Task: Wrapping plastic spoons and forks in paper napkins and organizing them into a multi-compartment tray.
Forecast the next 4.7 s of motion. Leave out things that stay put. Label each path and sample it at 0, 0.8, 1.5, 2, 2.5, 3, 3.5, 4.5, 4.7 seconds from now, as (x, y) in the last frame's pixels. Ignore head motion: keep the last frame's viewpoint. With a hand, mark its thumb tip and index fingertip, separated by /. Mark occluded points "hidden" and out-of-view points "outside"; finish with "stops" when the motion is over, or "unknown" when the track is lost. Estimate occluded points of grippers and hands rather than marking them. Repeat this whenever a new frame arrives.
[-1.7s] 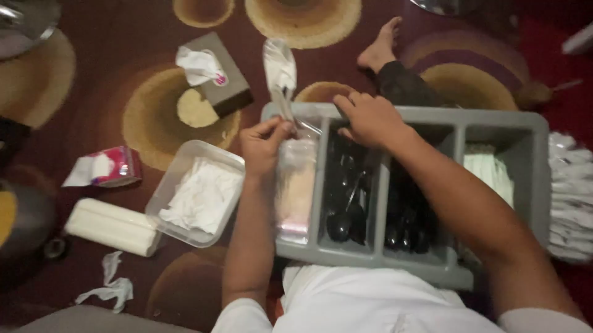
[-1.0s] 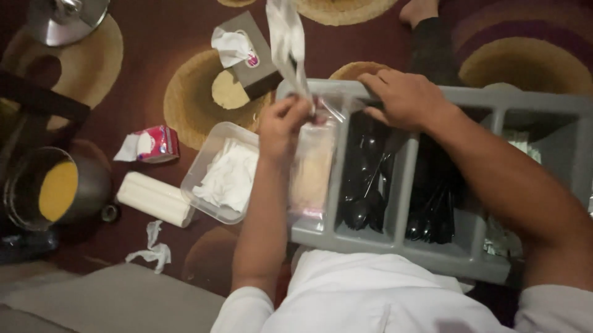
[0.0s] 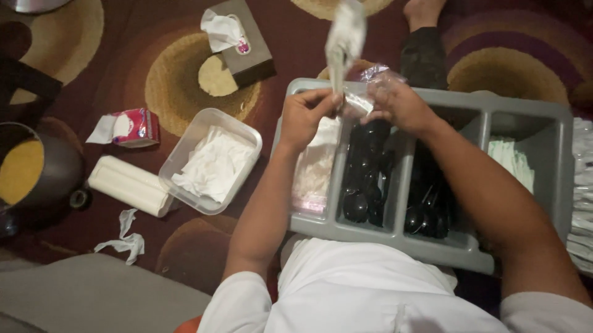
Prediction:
napkin-wrapped cutlery bundle: (344, 44) (366, 95) (350, 50) (379, 87) (384, 88) (384, 84) (383, 83) (383, 92) (382, 92)
clear plastic sleeve: (363, 94) (379, 123) (387, 66) (427, 49) (416, 52) (420, 44) (402, 54) (406, 64) (406, 64)
left hand: (343, 96)/(341, 92) (338, 123)/(341, 118) (340, 102)/(338, 98) (352, 123)/(353, 123) (358, 122)/(356, 125) (360, 120)/(360, 118) (358, 118)/(358, 116) (357, 125)/(360, 123) (357, 125)/(360, 126)
right hand: (373, 94)/(365, 86) (377, 123)/(371, 114) (414, 66)/(411, 71) (438, 45)/(445, 43) (424, 51)/(432, 51) (421, 56)/(425, 52) (408, 63)/(410, 57) (408, 60)/(411, 67) (408, 62)/(409, 66)

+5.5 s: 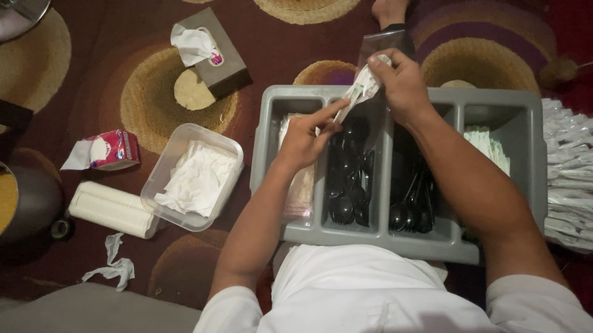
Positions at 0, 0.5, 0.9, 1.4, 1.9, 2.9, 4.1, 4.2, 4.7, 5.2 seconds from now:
napkin-wrapped cutlery bundle: (362, 87) (365, 90) (366, 89) (367, 90) (367, 90) (362, 77) (353, 66) (358, 70) (358, 64) (362, 60)
clear plastic sleeve: (375, 61) (381, 59) (380, 60) (380, 61) (380, 58) (370, 64) (355, 63) (359, 69) (360, 61) (364, 56)
left hand: (337, 130)/(346, 101) (327, 137)/(350, 111) (328, 139)/(352, 113) (332, 138)/(354, 118) (335, 137)/(355, 119) (336, 130)/(349, 107) (331, 116)/(318, 83) (337, 121)/(323, 86) (339, 121)/(327, 91) (337, 121)/(327, 91)
right hand: (370, 60)/(370, 65) (376, 55)/(377, 65) (378, 54)/(379, 66) (377, 55)/(379, 68) (376, 55)/(378, 68) (362, 67)/(361, 69) (352, 84)/(349, 72) (360, 75)/(358, 69) (349, 87)/(348, 76) (353, 80)/(352, 65)

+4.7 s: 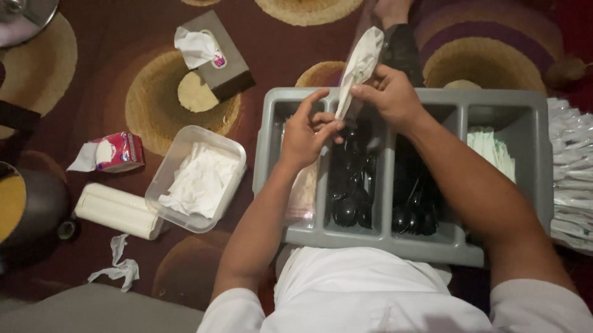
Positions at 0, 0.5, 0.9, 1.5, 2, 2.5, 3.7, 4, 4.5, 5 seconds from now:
napkin-wrapped cutlery bundle: (360, 67) (365, 62) (356, 54) (355, 58) (373, 48) (367, 55) (376, 47) (376, 48) (374, 48) (349, 68)
clear plastic sleeve: (362, 63) (366, 58) (356, 60) (355, 64) (371, 55) (365, 62) (372, 56) (373, 57) (372, 54) (350, 74)
left hand: (341, 124)/(329, 93) (340, 123)/(329, 93) (337, 119)/(319, 89) (343, 123)/(335, 102) (339, 121)/(340, 104) (335, 115)/(333, 110) (319, 104)/(321, 102) (329, 114)/(324, 105) (326, 109)/(322, 105) (337, 125)/(333, 120)
right hand: (351, 89)/(351, 78) (356, 83)/(355, 67) (338, 103)/(345, 90) (337, 98)/(345, 96) (344, 86)/(357, 85) (336, 95)/(353, 91) (347, 88)/(360, 87) (347, 88)/(354, 82) (347, 90)/(352, 80) (330, 107)/(342, 102)

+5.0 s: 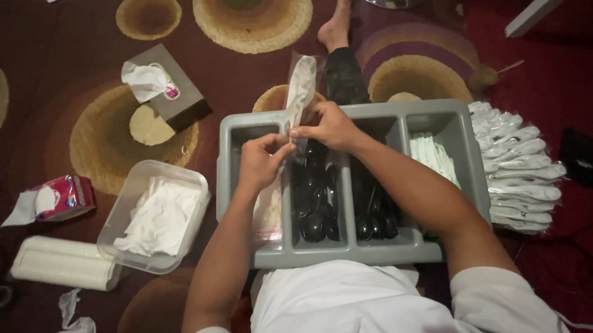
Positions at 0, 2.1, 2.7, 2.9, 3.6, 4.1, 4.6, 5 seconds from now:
napkin-wrapped cutlery bundle: (300, 93) hidden (514, 181) (514, 181) hidden hidden hidden hidden
clear plastic sleeve: (302, 98) hidden (510, 181) (510, 181) hidden hidden hidden hidden
left hand: (296, 147)/(291, 142) (292, 149)/(277, 120) (288, 149)/(272, 121) (288, 150)/(272, 122) (282, 141)/(268, 118) (259, 163)/(246, 161) (246, 167)/(249, 165) (257, 152)/(255, 146)
right hand: (285, 132)/(296, 125) (552, 125)/(570, 112) (496, 182)/(542, 175) (524, 192)/(573, 190) (355, 120)/(350, 88) (334, 141)/(330, 114) stops

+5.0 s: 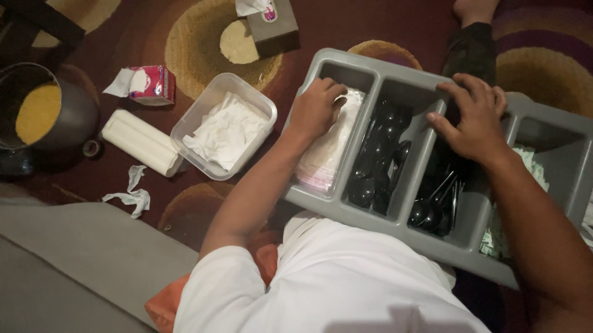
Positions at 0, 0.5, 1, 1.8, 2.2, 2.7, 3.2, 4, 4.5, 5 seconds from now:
white paper napkin: hidden hidden hidden (222, 128) (219, 98) (442, 87) (460, 132) (458, 114) (454, 105) (455, 114)
left hand: (343, 100)/(344, 93) (331, 101)/(342, 92) (342, 88)/(343, 75) (228, 130)/(229, 126) (212, 97)/(211, 92) (437, 85)/(446, 89) (449, 132)/(454, 118) (424, 98)/(424, 94) (415, 92)/(412, 85) (428, 106)/(424, 91)
right hand: (431, 117)/(440, 86) (559, 92)/(556, 101) (521, 115)/(528, 106) (465, 118)/(472, 92) (461, 126)/(472, 94) (489, 131)/(491, 63) (461, 134)/(463, 115) (494, 118)/(502, 102) (497, 98)/(509, 91) (497, 96)/(511, 89)

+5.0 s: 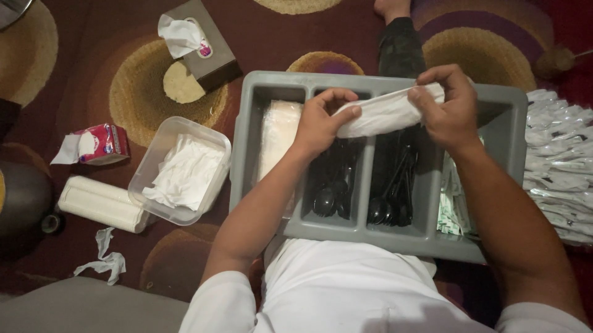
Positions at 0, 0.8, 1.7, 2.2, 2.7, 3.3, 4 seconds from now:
white paper napkin: (387, 111) (394, 109) (371, 108) (365, 103) (366, 148) (387, 130) (406, 97)
left hand: (361, 109)/(355, 96) (352, 113)/(345, 110) (321, 82)/(325, 86) (313, 81)/(315, 85) (397, 97)/(386, 93) (371, 56)/(360, 59) (321, 159)/(318, 163)
right hand: (418, 87)/(428, 78) (444, 103)/(446, 68) (418, 91)/(413, 85) (448, 71)/(449, 68) (421, 177)/(401, 131) (394, 143)/(375, 117) (398, 116)/(390, 90)

